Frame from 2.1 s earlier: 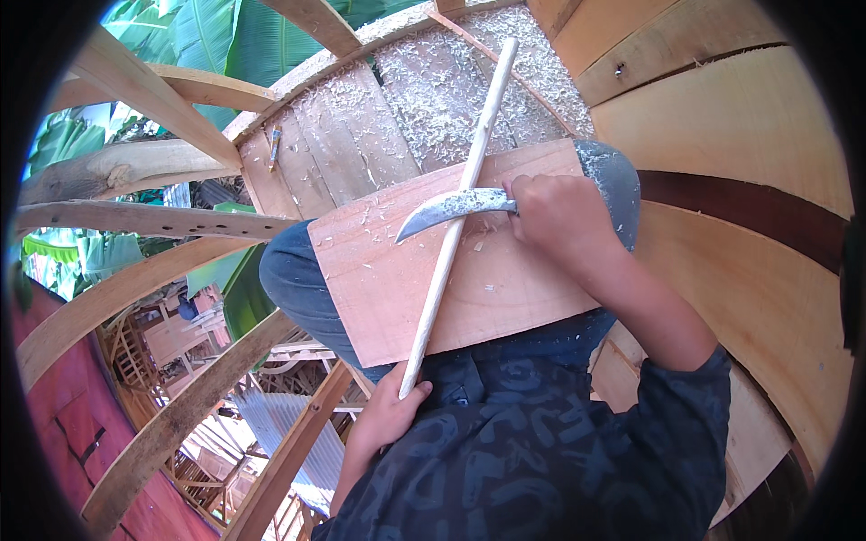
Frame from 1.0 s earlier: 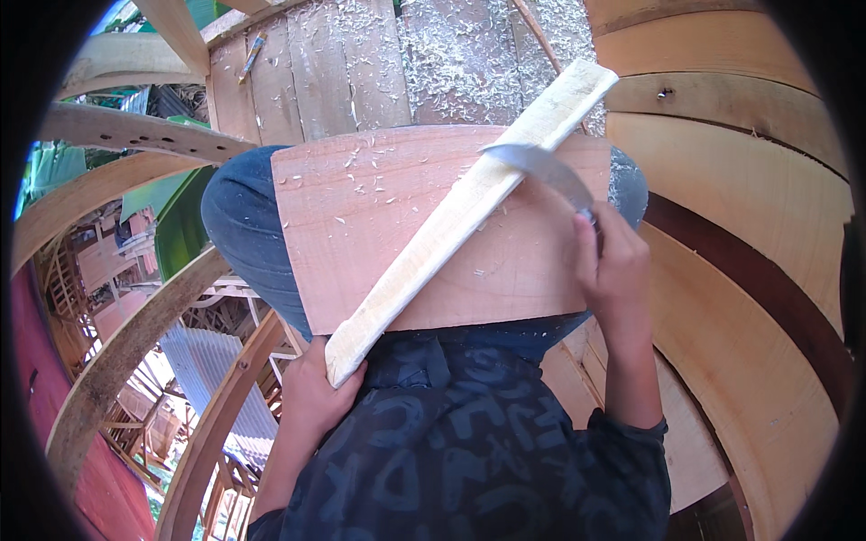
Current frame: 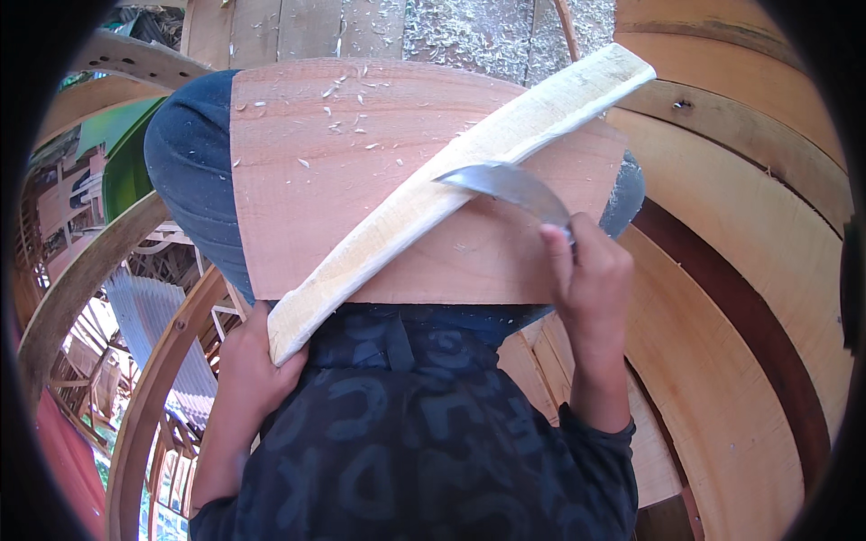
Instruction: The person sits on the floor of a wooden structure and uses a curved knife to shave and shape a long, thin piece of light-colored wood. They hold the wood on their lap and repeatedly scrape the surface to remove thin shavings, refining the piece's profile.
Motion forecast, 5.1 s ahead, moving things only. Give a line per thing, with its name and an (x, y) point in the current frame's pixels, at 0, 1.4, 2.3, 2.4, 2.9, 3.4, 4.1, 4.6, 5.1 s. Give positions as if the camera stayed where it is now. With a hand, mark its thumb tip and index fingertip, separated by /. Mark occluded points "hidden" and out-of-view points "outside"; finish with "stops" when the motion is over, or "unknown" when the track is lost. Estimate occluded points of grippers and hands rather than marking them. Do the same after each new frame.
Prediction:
curved metal knife: (518, 187) (516, 167) (578, 134) (505, 168) (518, 137) (614, 145) (423, 239) (616, 162) (445, 233)
long pale wood piece: (444, 187) (444, 190) (435, 203) (437, 208) (437, 201) (435, 213) (402, 213) stops
left hand: (297, 343)/(279, 312) (299, 348)/(275, 322) (325, 358)/(288, 343) (327, 360)/(291, 344) (332, 355)/(298, 343) (343, 373)/(300, 343) (354, 343)/(301, 318) (353, 356)/(307, 336) (350, 352)/(304, 336)
right hand: (554, 215)/(584, 241) (539, 196)/(578, 218) (564, 172)/(590, 201) (533, 189)/(570, 215) (551, 163)/(581, 196) (611, 182)/(605, 238) (439, 274)/(496, 271) (604, 189)/(622, 226) (453, 265)/(516, 263)

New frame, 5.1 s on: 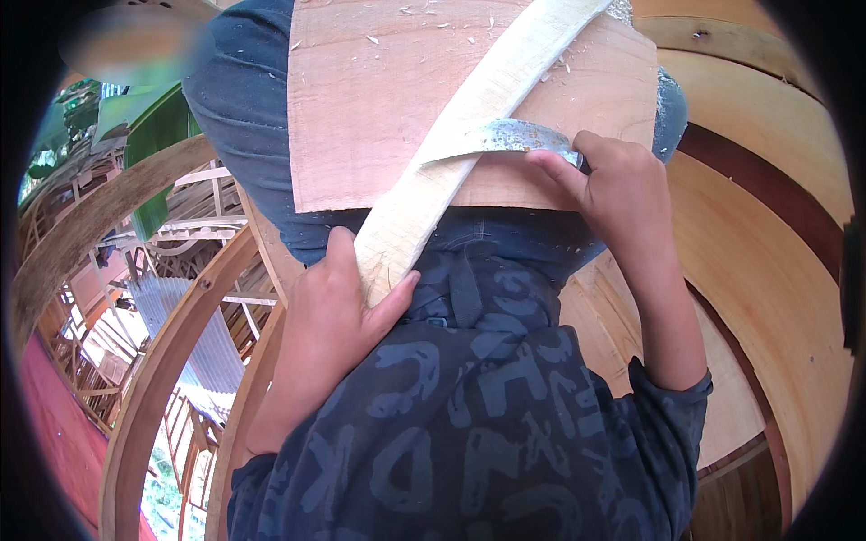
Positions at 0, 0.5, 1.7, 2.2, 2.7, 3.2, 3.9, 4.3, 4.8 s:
curved metal knife: (511, 135) (641, 65) (654, 24) (583, 70) (530, 115) (581, 53) (622, 35) (560, 15) (457, 92)
long pale wood piece: (470, 119) (480, 122) (495, 116) (486, 124) (487, 127) (488, 113) (429, 46) (439, 38) (454, 40)
left hand: (408, 275)/(353, 260) (403, 297)/(351, 276) (394, 299)/(351, 270) (392, 305)/(355, 275) (395, 305)/(355, 276) (375, 307)/(363, 260) (316, 237)/(306, 223) (325, 234)/(271, 198) (357, 224)/(299, 206)
right hand: (526, 162)/(585, 170) (637, 98)/(666, 142) (666, 58)/(692, 105) (597, 82)/(648, 117) (567, 105)/(625, 125) (590, 81)/(626, 128) (605, 85)/(587, 93) (564, 75)/(555, 90) (493, 120)/(527, 140)

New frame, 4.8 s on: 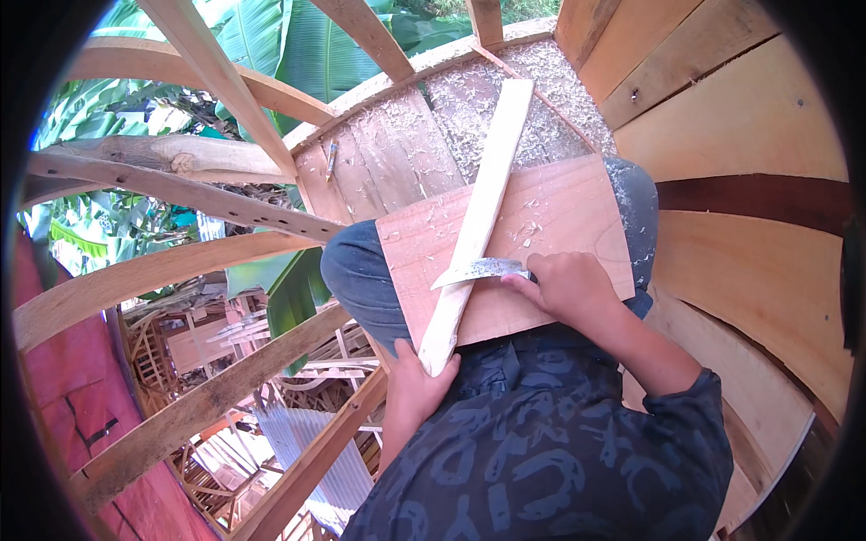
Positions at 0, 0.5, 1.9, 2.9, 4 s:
curved metal knife: (487, 268) (510, 248) (521, 243) (529, 192) (517, 205)
long pale wood piece: (479, 220) (490, 224) (498, 239) (489, 245) (486, 247)
left hand: (454, 359)/(416, 353) (458, 361)/(410, 333) (467, 362)/(416, 339) stops
right hand: (510, 281)/(542, 278) (524, 256)/(560, 249) (534, 251)/(573, 236) (542, 212)/(589, 213) (531, 223)/(577, 215)

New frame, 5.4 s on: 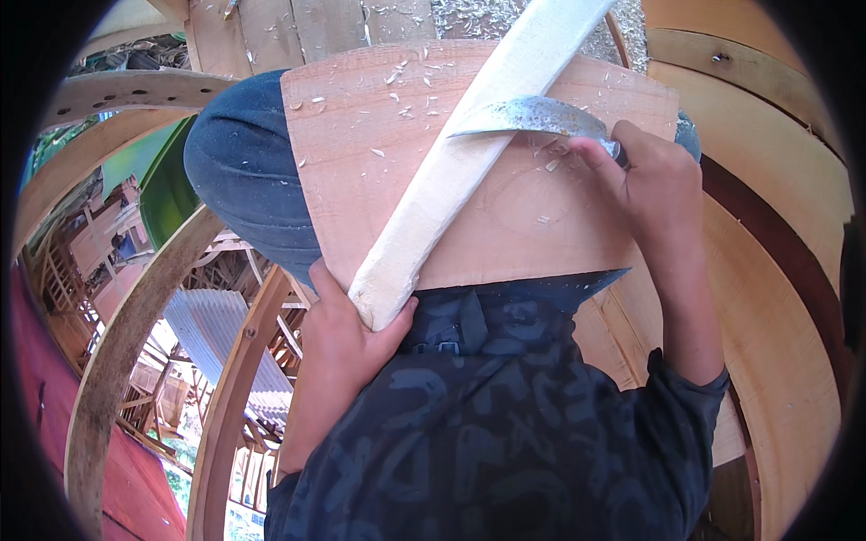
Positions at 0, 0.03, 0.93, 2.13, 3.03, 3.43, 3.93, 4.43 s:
curved metal knife: (544, 115) (548, 114) (675, 45) (688, 17) outside (562, 19) outside (501, 10)
long pale wood piece: (470, 141) (470, 143) (465, 124) (462, 98) (438, 81) (434, 82) (438, 76) (419, 71)
left hand: (409, 300)/(336, 260) (408, 300)/(336, 261) (403, 301)/(338, 269) (393, 299)/(335, 267) (371, 296)/(335, 244) (365, 298)/(330, 241) (369, 286)/(330, 241) (364, 279)/(328, 240)
right hand: (569, 149)/(626, 156) (569, 145)/(626, 152) (673, 77)/(693, 118) (670, 40)/(696, 85) (645, 3)/(660, 49) (596, 44)/(629, 73) (605, 11)/(642, 45) (556, 18)/(602, 50)

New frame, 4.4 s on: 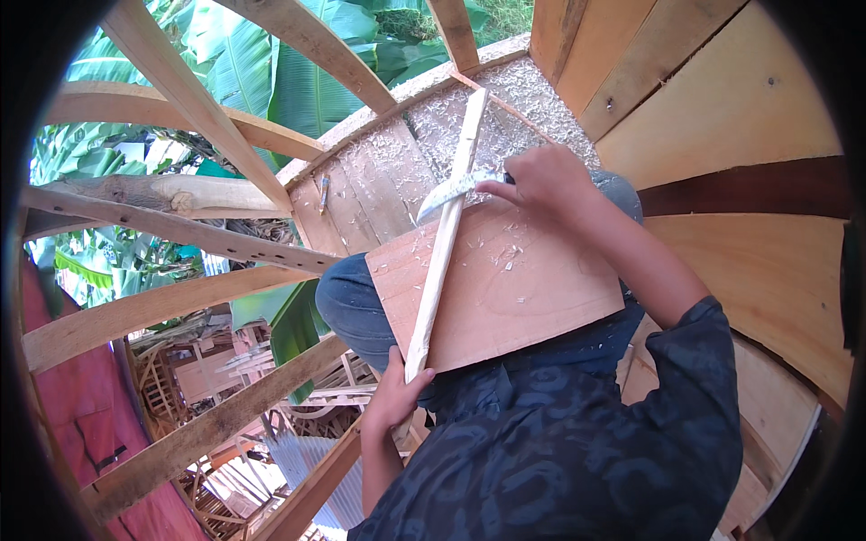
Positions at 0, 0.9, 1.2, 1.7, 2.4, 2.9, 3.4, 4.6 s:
curved metal knife: (464, 184) (483, 173) (484, 169) (510, 122) (543, 74) (577, 183) (491, 257) (515, 275)
long pale wood piece: (445, 234) (455, 229) (459, 228) (467, 228) (469, 227) (473, 247) (466, 251) (490, 255)
left hand: (434, 369)/(412, 351) (435, 368)/(414, 345) (436, 368)/(412, 340) (438, 374)/(416, 343) (444, 365)/(417, 344) (454, 375)/(414, 360) (440, 373)/(427, 380) (475, 386)/(471, 395)
right hand: (487, 175)/(536, 172) (502, 180)/(550, 175) (499, 179)/(548, 173) (509, 159)/(556, 164) (557, 89)/(595, 117) (585, 235)/(582, 234) (529, 291)/(531, 285) (543, 270)/(563, 267)

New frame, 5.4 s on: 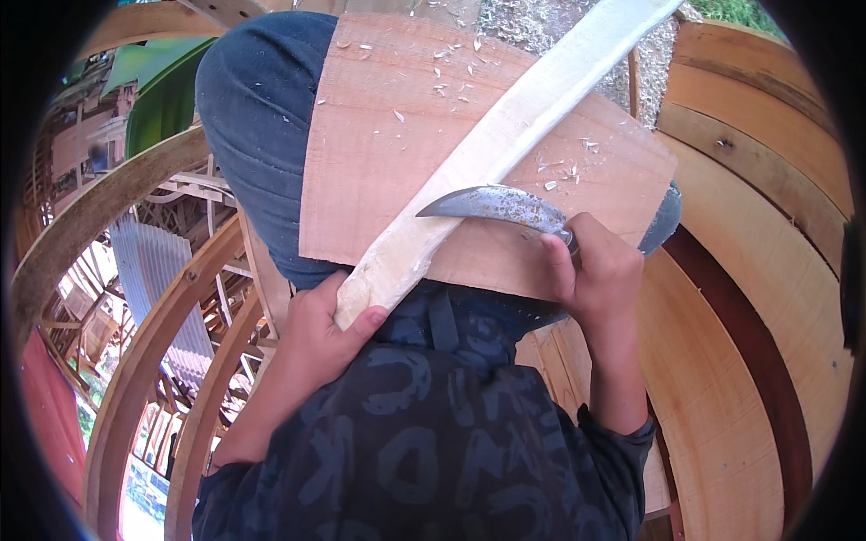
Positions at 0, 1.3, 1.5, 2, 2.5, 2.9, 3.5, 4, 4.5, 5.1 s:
curved metal knife: (505, 204) (616, 174) (485, 220) (574, 209) (637, 168) (468, 253) (471, 259) (545, 235) (641, 172) (652, 171)
long pale wood piece: (495, 143) (501, 156) (498, 163) (492, 178) (491, 175) (482, 181) (488, 176) stops
right hand: (537, 234)/(571, 244) (618, 229)/(623, 247) (521, 256)/(550, 266) (589, 255)/(601, 273) (620, 227)/(627, 248) (502, 284)/(529, 290) (501, 293)/(530, 297) (565, 273)/(583, 287) (613, 235)/(623, 257) (642, 232)/(642, 257)

